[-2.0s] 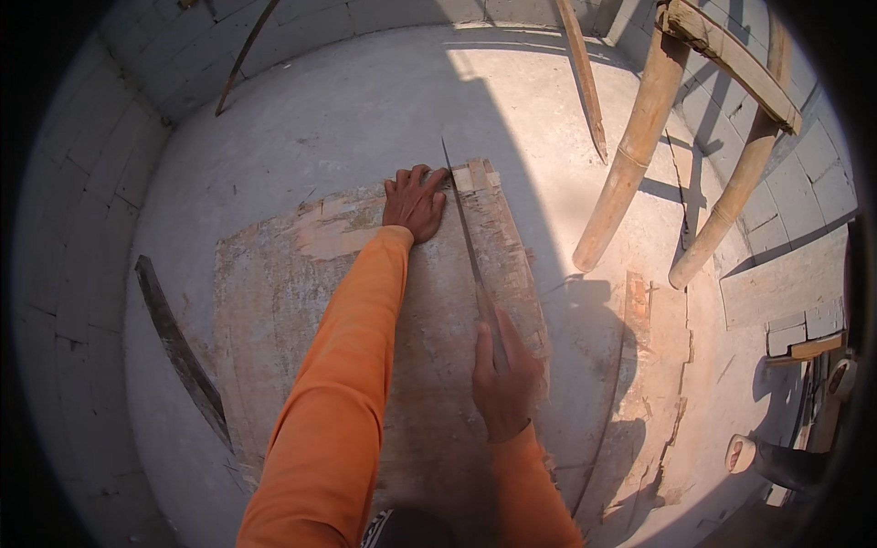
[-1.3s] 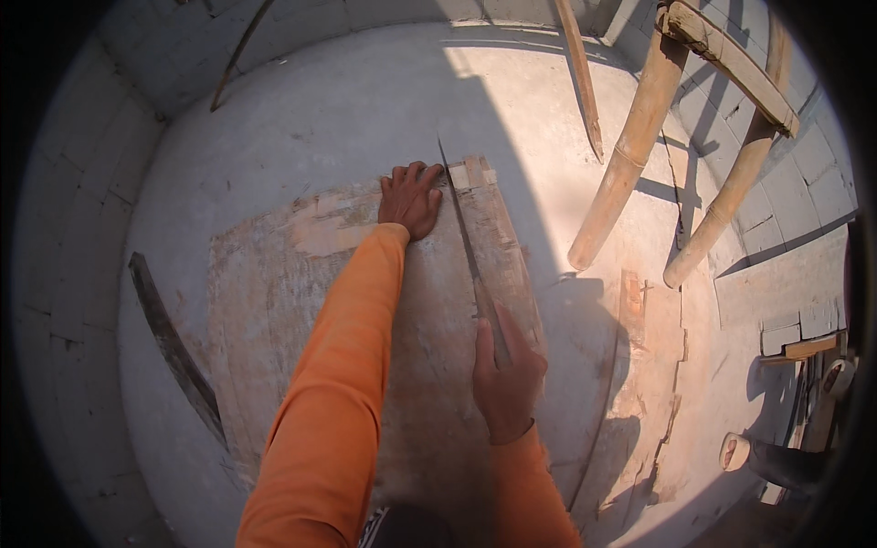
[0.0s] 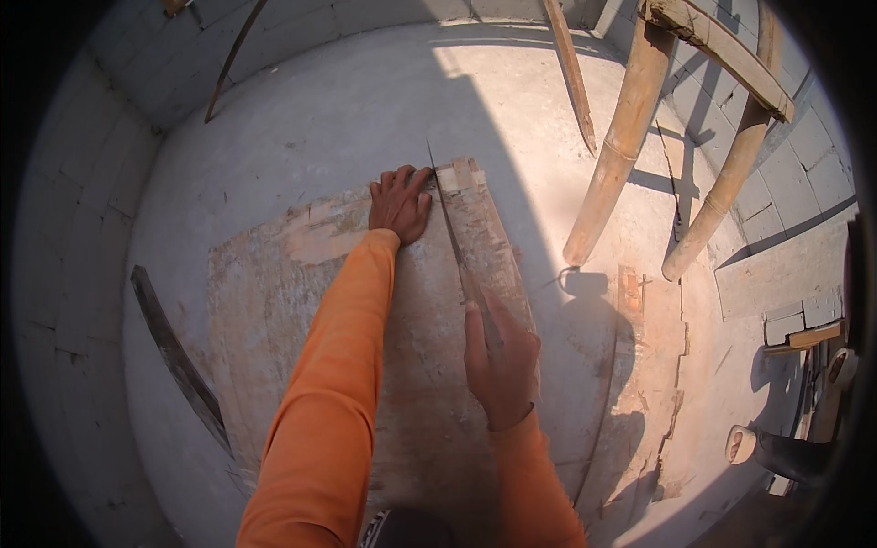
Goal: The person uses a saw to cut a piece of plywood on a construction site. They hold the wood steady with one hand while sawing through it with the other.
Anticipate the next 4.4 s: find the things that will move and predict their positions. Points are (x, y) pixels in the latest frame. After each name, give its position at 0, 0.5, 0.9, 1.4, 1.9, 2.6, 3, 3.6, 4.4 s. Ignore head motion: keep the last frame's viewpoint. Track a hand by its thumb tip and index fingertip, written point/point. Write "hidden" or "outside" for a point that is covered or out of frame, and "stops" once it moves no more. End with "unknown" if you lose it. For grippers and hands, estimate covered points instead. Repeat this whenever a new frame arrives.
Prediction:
hand saw: (456, 248) (451, 245) (453, 249) (454, 249) (459, 237) (454, 249) (471, 249) (438, 232) (444, 228)
right hand: (473, 316)/(486, 291) (470, 308)/(481, 286) (472, 308)/(484, 286) (473, 313)/(485, 295) (480, 304)/(495, 277) (474, 308)/(487, 282) (479, 309)/(490, 287) (459, 291)/(472, 271) (462, 284)/(475, 266)

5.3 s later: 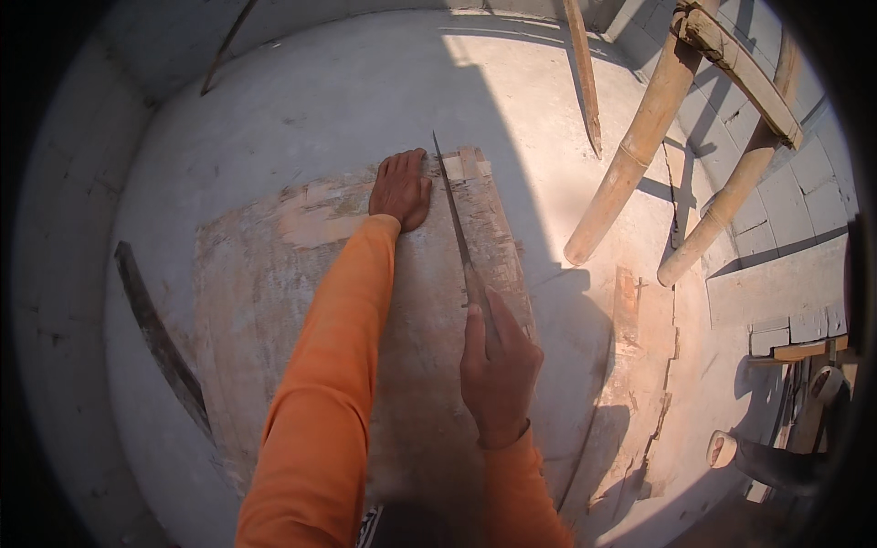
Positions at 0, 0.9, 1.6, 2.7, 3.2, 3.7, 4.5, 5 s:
hand saw: (463, 247) (472, 269) (451, 196) (446, 198) (461, 230) (453, 202) (456, 233) (448, 202)
left hand: (428, 179)/(421, 152) (432, 178)/(424, 152) (433, 330)/(410, 304) (421, 273)/(397, 243) stops
right hand: (478, 300)/(491, 281) (483, 326)/(494, 305) (462, 245)/(476, 227) (456, 243)/(472, 228) (469, 297)/(483, 276) (467, 270)/(480, 253) (468, 293)/(481, 272) (465, 266)/(480, 249)

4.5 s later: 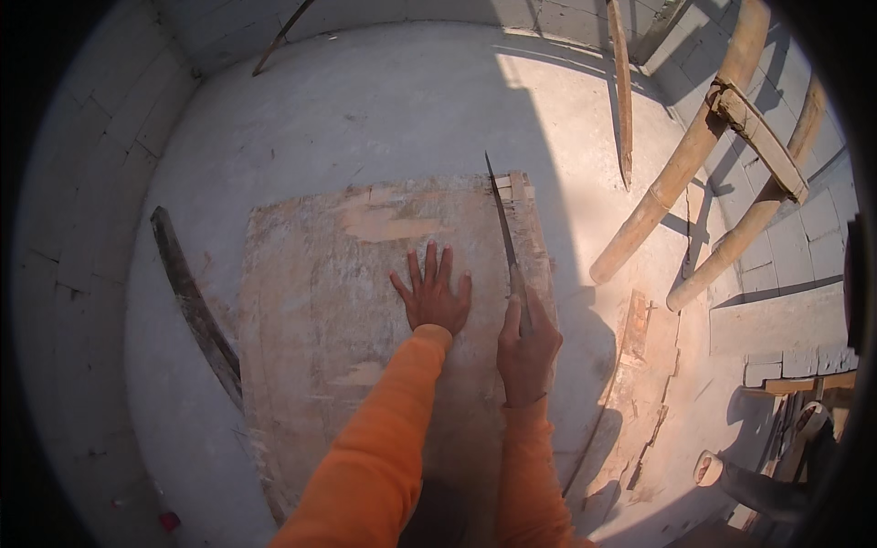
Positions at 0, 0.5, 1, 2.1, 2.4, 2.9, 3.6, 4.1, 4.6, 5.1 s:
hand saw: (510, 247) (505, 220) (501, 216) (508, 300) (494, 251) (513, 308) (509, 218) (502, 230) (500, 265) (507, 303)
right hand: (515, 296)/(525, 280) (515, 274)/(525, 261) (510, 269)/(521, 258) (512, 348)/(524, 330) (512, 301)/(522, 284) (516, 358)/(528, 340) (519, 262)/(531, 248) (513, 279)/(525, 264) (516, 320)/(526, 306) (517, 351)/(528, 333)

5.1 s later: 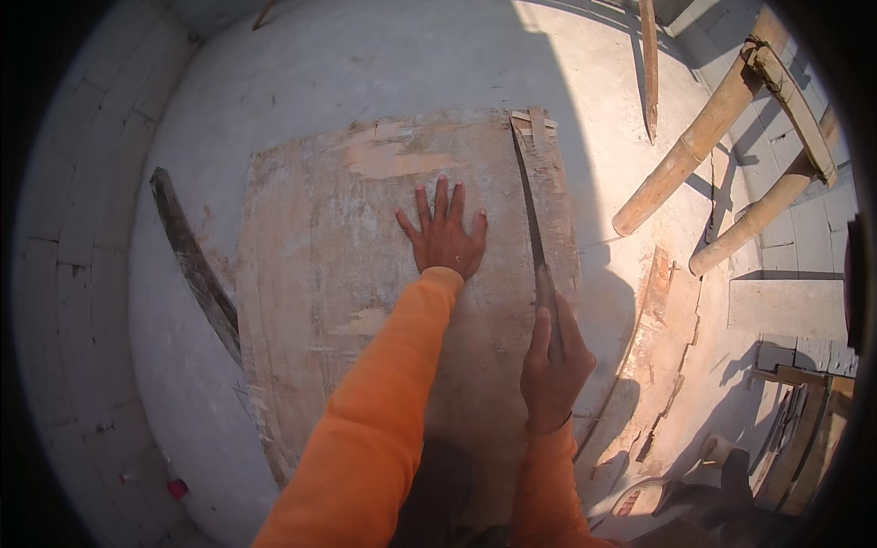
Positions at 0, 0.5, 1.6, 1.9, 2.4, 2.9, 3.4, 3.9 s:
hand saw: (536, 244) (544, 280) (540, 173) (540, 283) (538, 253) (540, 224) (539, 195) (544, 182)
right hand: (545, 300)/(558, 280) (543, 329)/(560, 309) (546, 232)/(558, 219) (544, 340)/(560, 318) (547, 307)/(560, 288) (545, 280)/(556, 263) (550, 256)/(560, 238) (551, 241)/(560, 228)

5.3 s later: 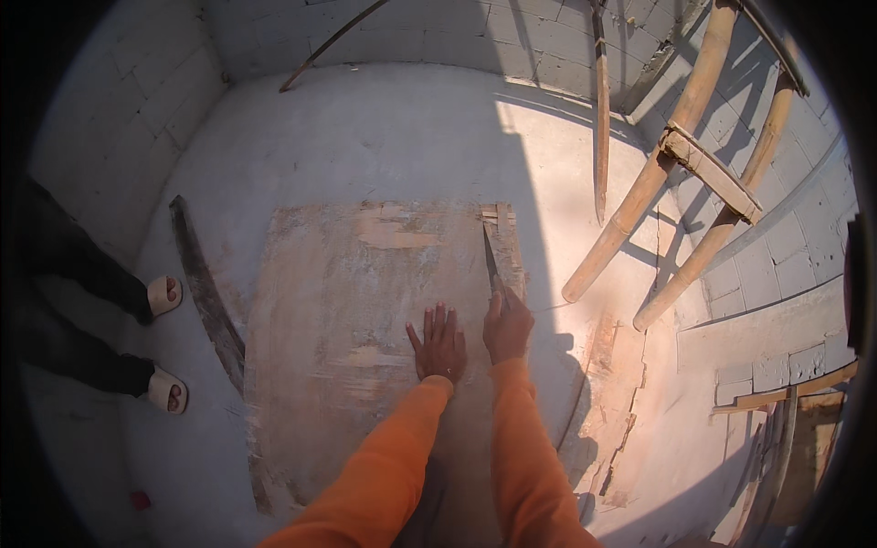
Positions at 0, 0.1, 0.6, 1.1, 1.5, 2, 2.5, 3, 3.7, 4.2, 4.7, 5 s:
hand saw: (492, 267) (493, 265) (492, 279) (495, 268) (491, 281) (497, 272) (499, 264) (496, 268) (498, 358) (494, 350) (494, 330) (491, 353)
right hand: (494, 293)/(505, 286) (497, 294)/(508, 286) (504, 327)/(508, 319) (501, 313)/(507, 306) (501, 324)/(507, 314) (498, 320)/(505, 309) (504, 307)/(511, 299) (503, 311)/(511, 304) (501, 396)/(512, 383) (499, 388)/(511, 375) (498, 370)/(507, 357) (499, 394)/(509, 380)

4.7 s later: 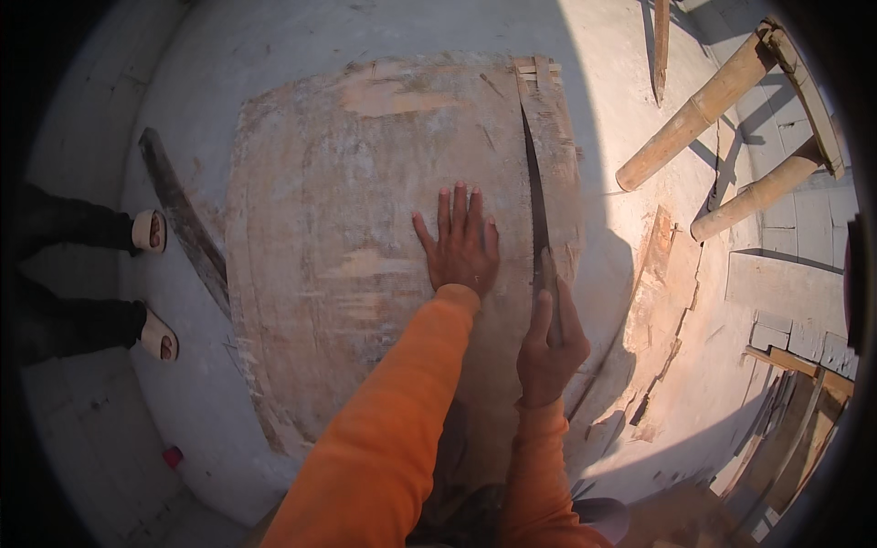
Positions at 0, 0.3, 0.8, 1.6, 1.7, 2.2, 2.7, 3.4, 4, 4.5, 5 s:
hand saw: (539, 223) (535, 257) (537, 300) (540, 195) (532, 283) (541, 315) (541, 321) (548, 195) (539, 310) (539, 342) (538, 345)
right hand: (543, 283)/(556, 264) (543, 319)/(557, 298) (539, 359)/(556, 337) (546, 266)/(561, 248) (540, 341)/(556, 321) (540, 368)/(559, 347) (542, 381)/(561, 360) (546, 277)/(560, 257) (539, 369)/(557, 348) (536, 388)/(557, 368) (538, 394)/(557, 374)

